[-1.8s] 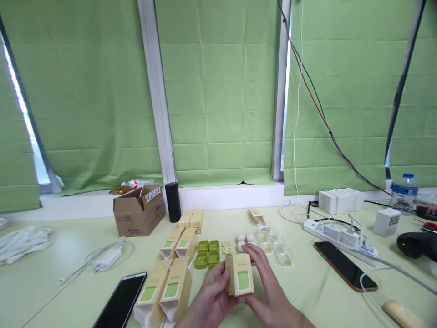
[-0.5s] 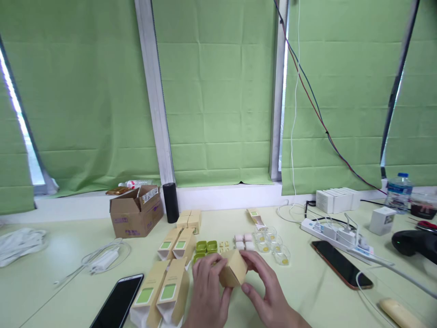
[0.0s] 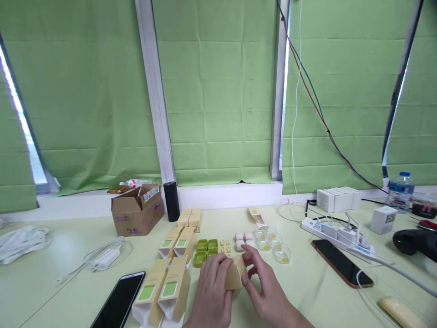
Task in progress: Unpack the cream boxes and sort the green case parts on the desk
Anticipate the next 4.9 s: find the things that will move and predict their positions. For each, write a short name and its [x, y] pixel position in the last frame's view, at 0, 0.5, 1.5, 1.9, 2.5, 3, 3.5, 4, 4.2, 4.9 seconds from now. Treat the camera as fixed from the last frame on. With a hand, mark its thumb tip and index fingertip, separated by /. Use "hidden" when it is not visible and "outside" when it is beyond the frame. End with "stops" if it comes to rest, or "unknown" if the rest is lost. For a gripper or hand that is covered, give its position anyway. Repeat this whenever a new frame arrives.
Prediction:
cream cardboard box with green label: [234, 272] [234, 275] [235, 276] [234, 274] [234, 269] [233, 270] [231, 271] [226, 268] [226, 264] [222, 254]
green case with white roller and loop: hidden hidden hidden hidden hidden [237, 271] [237, 270] [247, 260] [250, 258] [243, 276]
clear plastic cover with yellow sticker: hidden hidden hidden hidden hidden hidden hidden [238, 264] [243, 261] [242, 287]
left hand: [223, 290]/[233, 262] [221, 290]/[236, 267] [226, 289]/[235, 263] [227, 286]/[234, 262] [232, 281]/[231, 262] [230, 279]/[230, 252] [225, 284]/[234, 256] [221, 277]/[233, 253] [218, 274]/[228, 249] [219, 267]/[209, 242]
right hand: [244, 275]/[242, 248] [245, 282]/[241, 247] [244, 279]/[243, 247] [241, 274]/[242, 249] [261, 248]/[257, 238] [254, 272]/[237, 266] [242, 273]/[238, 272] [249, 255]/[249, 263] [256, 250]/[256, 257] [243, 266]/[244, 273]

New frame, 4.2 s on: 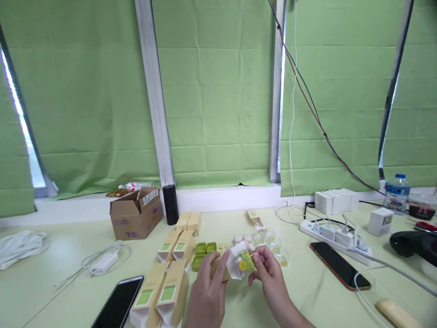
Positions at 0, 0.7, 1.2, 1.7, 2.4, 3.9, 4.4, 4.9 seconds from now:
cream cardboard box with green label: [225, 267] [221, 257] [224, 261] [232, 271] [235, 260] [235, 261] [238, 260] [240, 266]
green case with white roller and loop: [248, 261] [241, 279] stops
clear plastic cover with yellow sticker: [241, 264] [241, 291] stops
left hand: [216, 277]/[227, 252] [218, 270]/[207, 245] [210, 258]/[217, 247] [220, 263]/[228, 251] [229, 277]/[228, 256] [232, 281]/[225, 257] [227, 276]/[227, 259] [232, 283]/[226, 258]
right hand: [254, 253]/[254, 260] [242, 269]/[243, 276] [243, 267]/[238, 263] [240, 273]/[234, 270] [244, 263]/[238, 260] [242, 263]/[237, 259] [246, 265]/[236, 260] [246, 261]/[237, 257]

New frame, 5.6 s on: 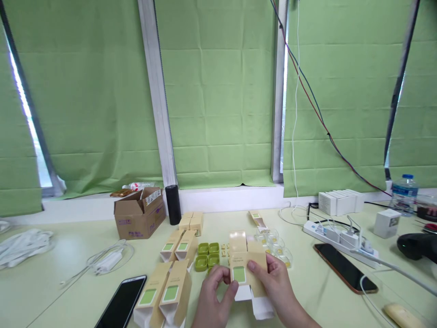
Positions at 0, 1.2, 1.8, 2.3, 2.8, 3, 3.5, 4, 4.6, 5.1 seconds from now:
cream cardboard box with green label: [247, 271] [245, 267] [233, 215] [240, 217] [247, 218] stops
green case with white roller and loop: [246, 282] [246, 282] [246, 282] [246, 282] [246, 282] [246, 282] [245, 280] [240, 266] [247, 262] [248, 256]
clear plastic cover with yellow sticker: [245, 293] [245, 293] [245, 293] [245, 293] [245, 293] [245, 293] [245, 292] [239, 276] [240, 264] [245, 264]
left hand: [236, 279]/[233, 286] [218, 264]/[224, 263] [231, 215]/[227, 215] unknown
right hand: [249, 263]/[246, 259] [245, 267]/[246, 250] [249, 271]/[244, 270] [242, 280]/[236, 277] [248, 274]/[241, 272] [256, 260]/[250, 258] [259, 300]/[246, 277] [241, 282]/[238, 262] [248, 273]/[246, 255] [253, 267]/[249, 250]

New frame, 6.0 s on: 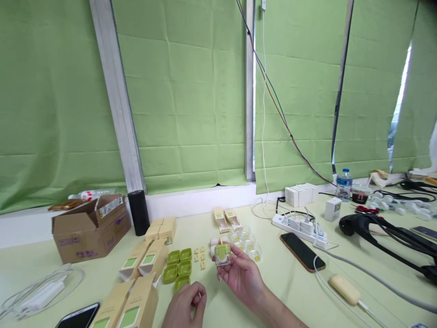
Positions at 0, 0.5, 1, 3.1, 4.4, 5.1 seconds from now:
green case with white roller and loop: [223, 251] [223, 251] [216, 257] [207, 276] [201, 283] [201, 282]
clear plastic cover with yellow sticker: [223, 261] [226, 261] [223, 262] [214, 275] [209, 283] [209, 284]
left hand: [203, 295]/[204, 305] [204, 292]/[205, 299] [205, 287]/[205, 276] unknown
right hand: [230, 256]/[224, 245] [232, 255]/[226, 242] [216, 272]/[229, 241] [217, 297]/[211, 261] [212, 309]/[209, 263] [211, 304]/[209, 260]

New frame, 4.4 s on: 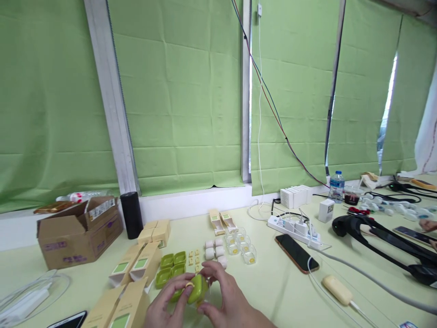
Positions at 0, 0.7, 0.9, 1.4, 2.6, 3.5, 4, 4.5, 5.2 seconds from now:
green case with white roller and loop: [195, 288] [195, 287] [195, 285] [172, 277] [181, 280] [182, 280] [182, 281] [190, 286] [208, 282]
clear plastic cover with yellow sticker: [203, 288] [203, 288] [204, 289] [209, 273] [229, 249] [239, 261] [238, 261] [237, 265] [237, 265]
left hand: [191, 286]/[190, 289] [190, 282]/[190, 284] [189, 280]/[190, 283] [169, 271]/[166, 273] [176, 273]/[174, 279] [178, 274]/[175, 280] [179, 273]/[173, 280] [190, 282]/[185, 279] [193, 282]/[192, 272]
right hand: [206, 315]/[203, 266] [205, 309]/[204, 264] [206, 307]/[205, 262] [214, 283]/[217, 252] [231, 247]/[229, 250] [249, 263]/[241, 267] [250, 261]/[240, 256] [205, 300]/[204, 267] [209, 300]/[207, 276]

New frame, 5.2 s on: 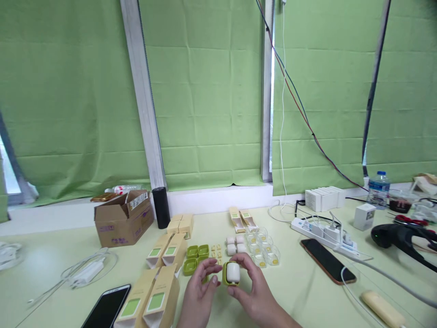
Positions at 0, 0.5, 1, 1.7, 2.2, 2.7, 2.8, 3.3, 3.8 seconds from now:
left hand: [218, 272]/[216, 262] [221, 284]/[223, 266] [219, 287]/[229, 270] [222, 289]/[224, 268] [222, 277]/[222, 263] [223, 282]/[226, 267] [223, 283]/[227, 267] [224, 281]/[227, 265] [225, 289]/[226, 264]
right hand: [233, 291]/[231, 267] [227, 293]/[229, 269] [230, 289]/[228, 261] [226, 290]/[223, 268] [229, 277]/[225, 265] [235, 288]/[219, 272] [235, 287]/[219, 272] [233, 284]/[218, 267] [235, 283]/[223, 266]

